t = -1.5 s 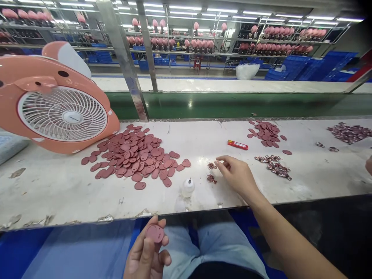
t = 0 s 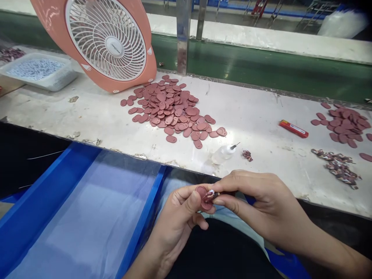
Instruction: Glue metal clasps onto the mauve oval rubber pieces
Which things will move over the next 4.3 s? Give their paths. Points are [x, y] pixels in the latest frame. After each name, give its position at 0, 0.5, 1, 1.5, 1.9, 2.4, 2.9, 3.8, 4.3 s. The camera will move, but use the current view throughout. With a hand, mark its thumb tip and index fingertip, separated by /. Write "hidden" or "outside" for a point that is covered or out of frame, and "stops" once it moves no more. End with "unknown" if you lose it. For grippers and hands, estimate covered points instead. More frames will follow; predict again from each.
mauve oval rubber piece: [203, 197] [202, 195] [200, 191] [200, 192] [199, 190] [195, 176] [191, 187] [184, 205] [174, 187]
small metal clasp: [212, 195] [209, 197] [204, 194] [204, 197] [203, 196] [201, 181] [197, 191] [188, 211] [170, 196]
small metal clasp: [161, 64] [161, 64] [161, 64] [161, 64] [161, 64] [161, 64] [213, 73] [243, 124] [243, 124]
left hand: [203, 190]/[208, 206] [201, 187]/[209, 200] [200, 184]/[207, 185] [204, 186]/[206, 187] [201, 184]/[204, 184] [196, 171]/[201, 173] unknown
right hand: [216, 197]/[207, 195] [216, 197]/[209, 196] [212, 194]/[205, 195] [215, 196]/[206, 197] [212, 196]/[204, 196] [241, 140]/[230, 122] [209, 69]/[211, 69] [195, 213]/[183, 206] [181, 197]/[172, 197]

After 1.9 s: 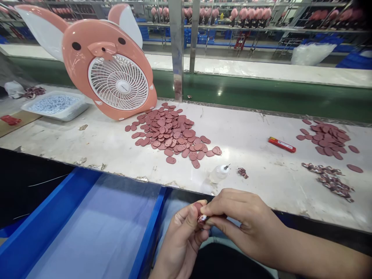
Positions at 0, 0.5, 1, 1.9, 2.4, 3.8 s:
mauve oval rubber piece: [199, 212] [194, 198] [191, 209] [185, 229] [176, 209] [122, 186]
small metal clasp: [203, 219] [200, 202] [197, 213] [189, 236] [172, 220] [123, 182]
small metal clasp: [189, 97] [189, 97] [206, 99] [237, 143] stops
left hand: [200, 206]/[204, 206] [195, 193]/[200, 195] unknown
right hand: [211, 218]/[203, 218] [227, 168]/[218, 152] [202, 96]/[204, 96] [196, 237]/[184, 230] [183, 220]/[174, 220] [219, 205]/[219, 202]

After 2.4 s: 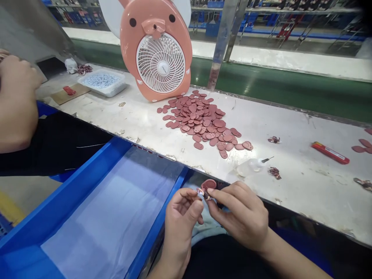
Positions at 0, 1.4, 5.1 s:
translucent glue bottle: [250, 167] [250, 167] [317, 222]
mauve oval rubber piece: [209, 185] [148, 160] hidden
mauve oval rubber piece: [198, 146] [198, 146] [225, 192]
small metal clasp: [203, 194] [149, 157] hidden
left hand: [199, 196]/[195, 194] [154, 155]/[149, 151] [224, 190]/[228, 182]
right hand: [213, 196]/[209, 193] [247, 194]/[250, 191] [317, 236]/[291, 199]

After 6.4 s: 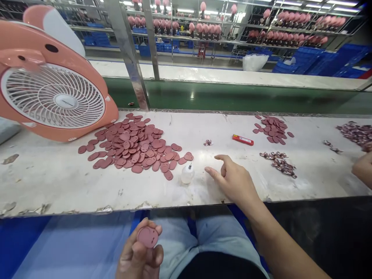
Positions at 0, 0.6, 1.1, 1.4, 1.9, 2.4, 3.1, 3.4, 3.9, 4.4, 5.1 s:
mauve oval rubber piece: [148, 237] [165, 238] [169, 250] [170, 249] [167, 248] [163, 250] [158, 259] [158, 255] [153, 252] [141, 231] [109, 224]
small metal clasp: [214, 183] [214, 197] [173, 245] [169, 252] [169, 253] [166, 262] [162, 275] [159, 268] [156, 261] [136, 249] [114, 217]
left hand: [140, 237]/[143, 221] [157, 232]/[163, 222] [161, 240]/[175, 236] [161, 241]/[173, 233] [161, 238]/[170, 232] [159, 243]/[169, 235] [153, 254]/[165, 242] [151, 250]/[165, 240] [146, 247]/[162, 234] [138, 257]/[139, 254] [116, 214]/[115, 213]
right hand: [206, 169]/[213, 159] [213, 194]/[205, 189] [177, 246]/[167, 248] [176, 252]/[166, 253] [173, 253]/[166, 262] [174, 258]/[160, 265] [175, 266]/[159, 272] [167, 275]/[148, 260] [164, 258]/[149, 261] [152, 245]/[138, 246] [167, 255]/[150, 263]

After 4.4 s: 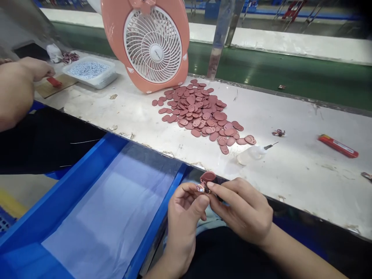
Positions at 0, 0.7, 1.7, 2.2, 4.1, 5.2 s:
translucent glue bottle: [251, 155] [251, 155] [251, 155] [251, 155] [311, 197] hidden
mauve oval rubber piece: [208, 177] [158, 165] hidden hidden hidden hidden
mauve oval rubber piece: hidden hidden hidden hidden [218, 186] [229, 192]
small metal clasp: [203, 188] [163, 162] hidden hidden hidden hidden
small metal clasp: [282, 87] [282, 87] [287, 96] [288, 98] [287, 166] [287, 166]
left hand: [206, 194]/[199, 193] [164, 160]/[162, 160] [164, 155]/[160, 154] [203, 137]/[205, 131] [213, 181]/[218, 175] [226, 193]/[230, 183]
right hand: [214, 193]/[210, 186] [219, 207]/[209, 204] [339, 78]/[349, 73] [290, 100]/[287, 102] [293, 202]/[289, 178] unknown

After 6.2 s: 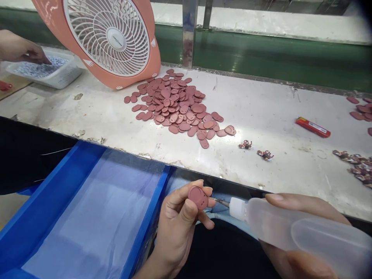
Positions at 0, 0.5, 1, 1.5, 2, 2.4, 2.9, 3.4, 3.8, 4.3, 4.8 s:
translucent glue bottle: hidden [295, 232] [233, 153] [222, 153] stops
mauve oval rubber piece: [198, 198] [199, 198] [191, 188] [186, 182] [207, 195] [213, 207] [210, 207] [208, 208] [208, 218] [205, 218] [196, 217]
small metal clasp: [265, 155] [265, 155] [265, 155] [263, 152] [256, 198] [224, 204] [219, 209] [216, 218] [223, 241] [217, 240] [206, 226]

